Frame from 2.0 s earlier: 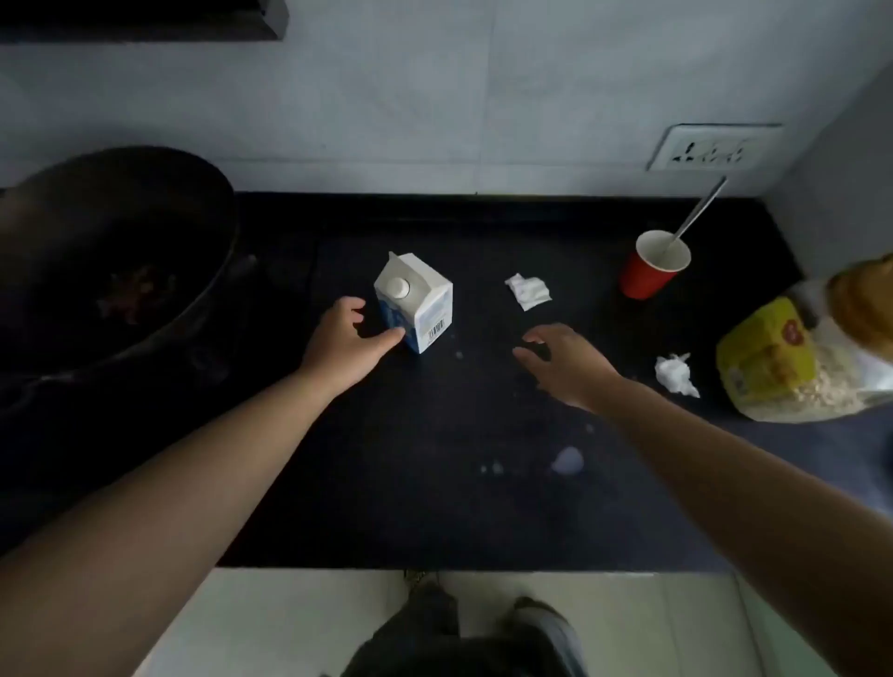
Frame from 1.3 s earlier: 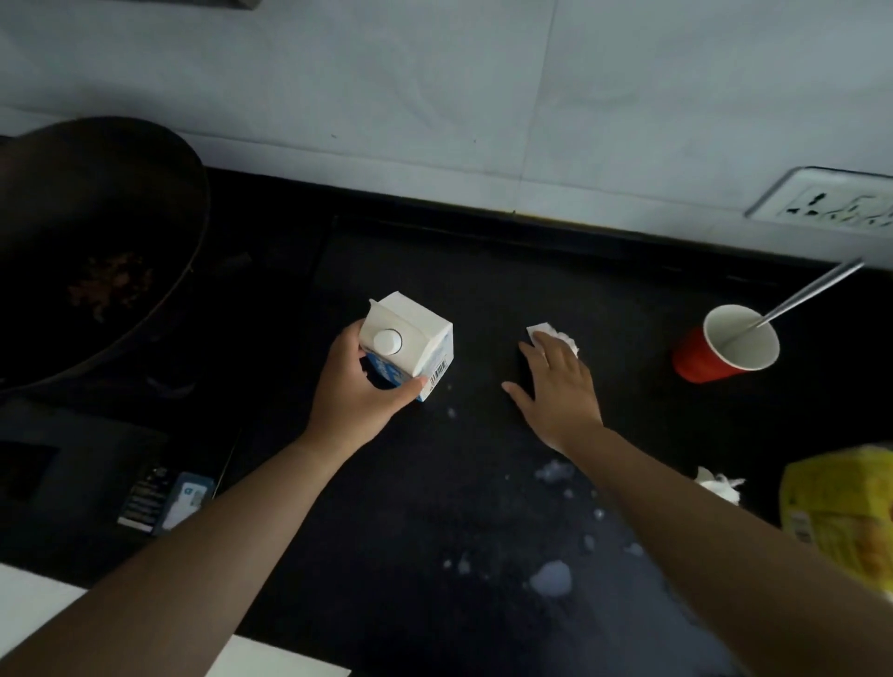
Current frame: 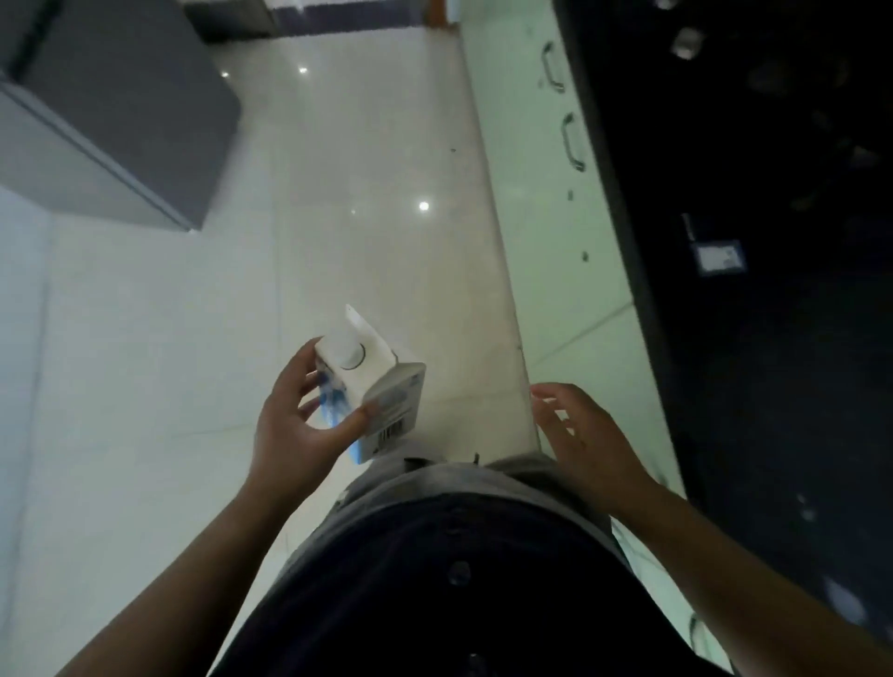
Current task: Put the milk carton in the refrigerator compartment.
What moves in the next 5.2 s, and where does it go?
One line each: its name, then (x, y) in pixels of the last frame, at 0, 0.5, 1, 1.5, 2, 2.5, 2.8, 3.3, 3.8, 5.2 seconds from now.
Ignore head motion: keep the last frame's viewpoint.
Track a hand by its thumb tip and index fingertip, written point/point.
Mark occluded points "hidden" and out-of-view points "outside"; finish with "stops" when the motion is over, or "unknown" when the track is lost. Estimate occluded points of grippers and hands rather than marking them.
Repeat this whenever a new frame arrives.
white and blue milk carton: (370, 387) outside outside outside outside outside outside outside outside outside
left hand: (379, 408)/(345, 339) outside outside outside outside outside outside outside outside outside
right hand: (533, 399)/(525, 383) (116, 278)/(130, 278) outside outside outside outside outside outside outside outside

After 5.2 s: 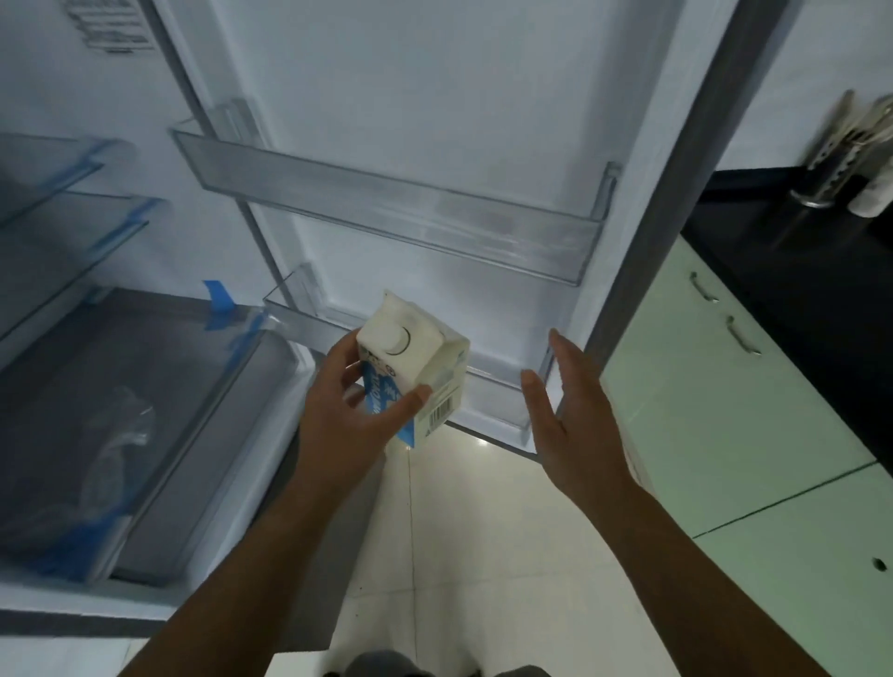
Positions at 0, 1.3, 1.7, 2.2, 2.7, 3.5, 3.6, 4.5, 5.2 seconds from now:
white and blue milk carton: (412, 368) outside outside outside hidden hidden hidden hidden hidden
grey upper refrigerator door: (460, 209) (460, 209) (460, 209) (460, 209) (460, 209) (460, 209) (460, 209) (250, 217) outside
left hand: (423, 396)/(385, 342) outside outside outside (322, 131)/(334, 119) (325, 191)/(326, 197) (293, 210)/(305, 201) outside/(81, 430) outside
right hand: (527, 373)/(550, 323) outside outside (4, 89)/(11, 51) (358, 145)/(364, 118) (424, 265)/(427, 207) (403, 287)/(414, 223) (230, 598)/(385, 497) outside

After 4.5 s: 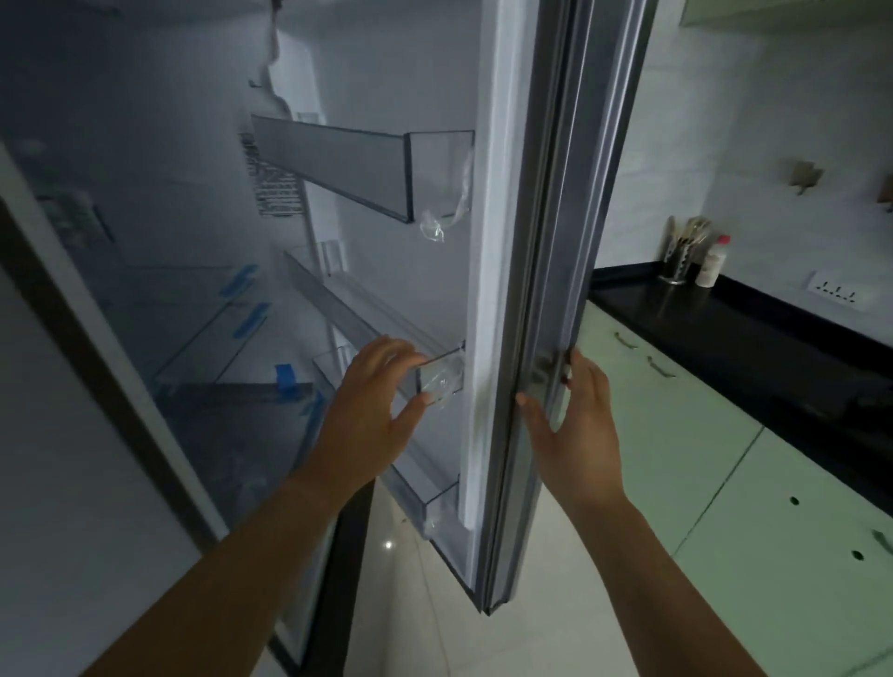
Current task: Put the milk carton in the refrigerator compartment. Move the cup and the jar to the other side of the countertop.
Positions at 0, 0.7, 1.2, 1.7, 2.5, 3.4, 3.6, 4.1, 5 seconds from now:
grey upper refrigerator door: (453, 279) (379, 332) (277, 321) (226, 386) outside hidden hidden hidden hidden
left hand: (429, 388)/(424, 359) (62, 480)/(63, 418) (33, 447)/outside (28, 514)/(20, 427) outside unknown
right hand: (522, 391)/(569, 345) (352, 465)/(409, 407) (186, 484)/(240, 426) (148, 511)/(228, 450) outside unknown

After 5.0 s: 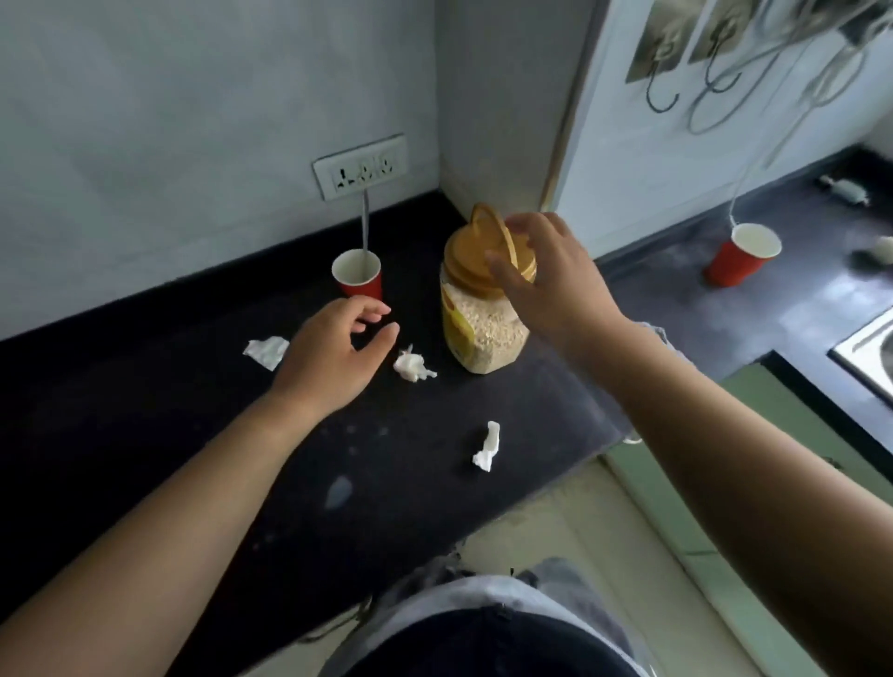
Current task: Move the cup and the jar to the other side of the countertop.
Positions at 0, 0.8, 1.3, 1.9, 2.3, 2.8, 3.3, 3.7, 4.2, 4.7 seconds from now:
red paper cup: (359, 276) (366, 281) (371, 274) (432, 278) (562, 500) outside outside hidden hidden hidden
long metal spoon: (366, 230) (360, 224) (358, 206) (416, 190) (606, 458) outside outside hidden hidden hidden
oat jar with gold lid and yellow label: (486, 300) (492, 322) (493, 319) (561, 325) (688, 513) outside outside outside outside hidden
left hand: (395, 326)/(392, 308) (380, 280)/(359, 247) (379, 269)/(363, 231) (457, 280)/(425, 215) (630, 559)/(588, 459) outside outside unknown
right hand: (487, 252)/(503, 224) (481, 209)/(482, 194) (487, 202)/(489, 219) (595, 217)/(599, 242) (824, 518)/(825, 532) outside outside unknown

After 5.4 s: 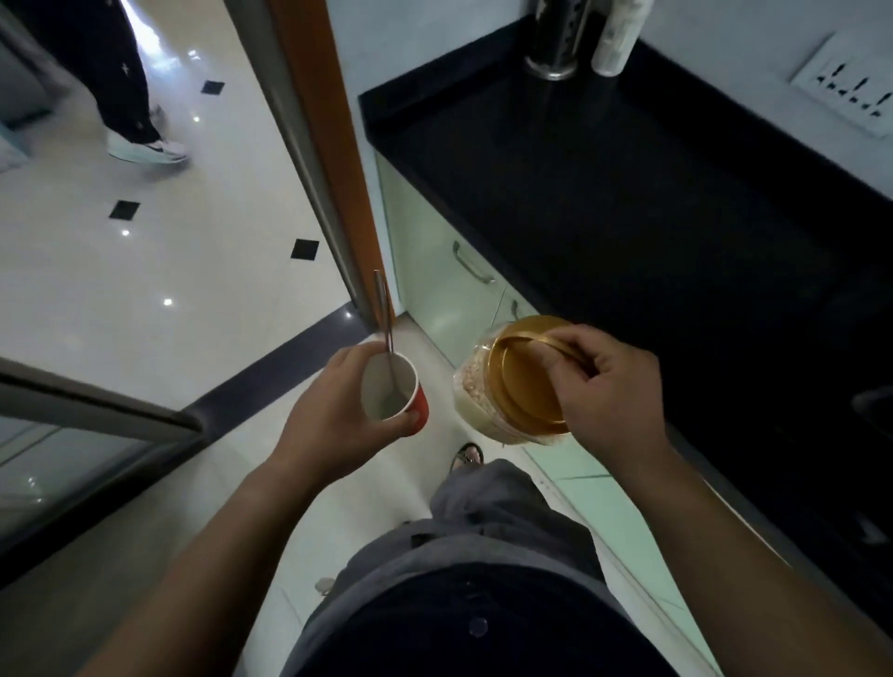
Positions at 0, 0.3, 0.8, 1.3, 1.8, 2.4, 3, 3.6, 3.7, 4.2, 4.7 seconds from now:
red paper cup: (395, 392) (420, 198) (500, 41) (564, 7) (597, 23) (602, 57) (594, 55) stops
long metal spoon: (386, 325) (424, 115) outside outside outside (634, 7) (632, 10) (632, 10) (632, 10) (634, 14) outside
oat jar with gold lid and yellow label: (516, 381) (521, 201) (584, 55) (649, 6) outside (692, 12) stops
left hand: (422, 416)/(390, 339) (451, 201)/(424, 144) (521, 48)/(517, 2) (574, 4)/outside (605, 21)/outside (610, 61)/(620, 35) (591, 59)/(603, 24) (523, 89)/(529, 79) (521, 91)/(527, 82) stops
right hand: (530, 348)/(529, 343) (549, 139)/(549, 127) outside outside outside (648, 73)/(689, 68) (607, 101)/(638, 99) (593, 42)/(626, 36) (591, 43)/(624, 36) (605, 33)/(619, 41) (618, 18)/(617, 18)

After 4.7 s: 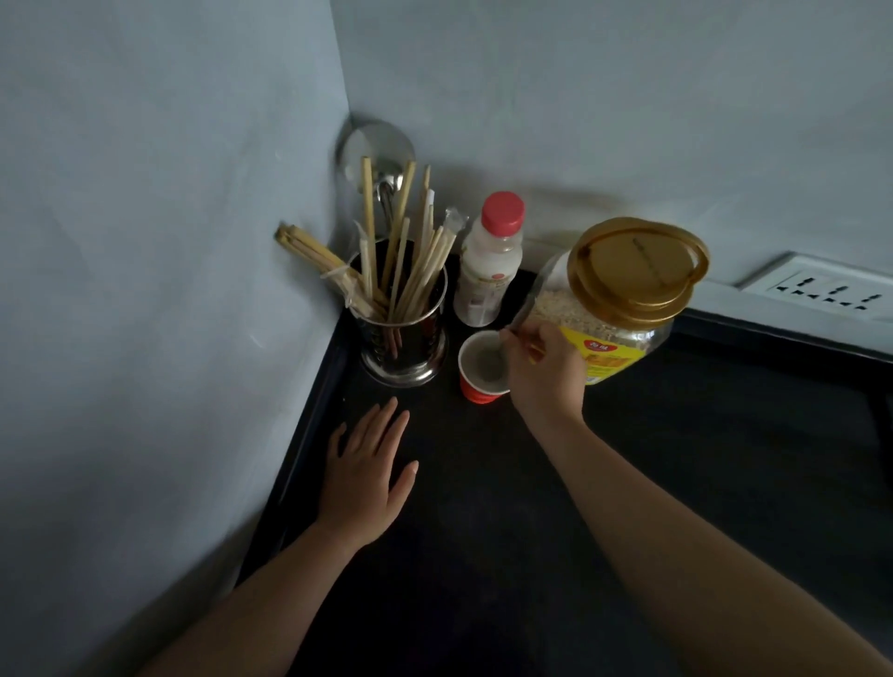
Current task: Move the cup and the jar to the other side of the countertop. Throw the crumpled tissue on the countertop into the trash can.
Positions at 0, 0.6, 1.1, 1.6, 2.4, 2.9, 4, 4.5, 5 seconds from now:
long metal spoon: (527, 307) (496, 192) (459, 263) (442, 280) hidden hidden hidden hidden hidden
left hand: (412, 460)/(403, 412) (414, 453)/(406, 401) (412, 455)/(404, 406) (410, 453)/(404, 404) outside outside outside unknown
right hand: (507, 332)/(506, 333) (487, 194)/(490, 182) (444, 277)/(451, 274) (472, 312)/(474, 304) outside unknown

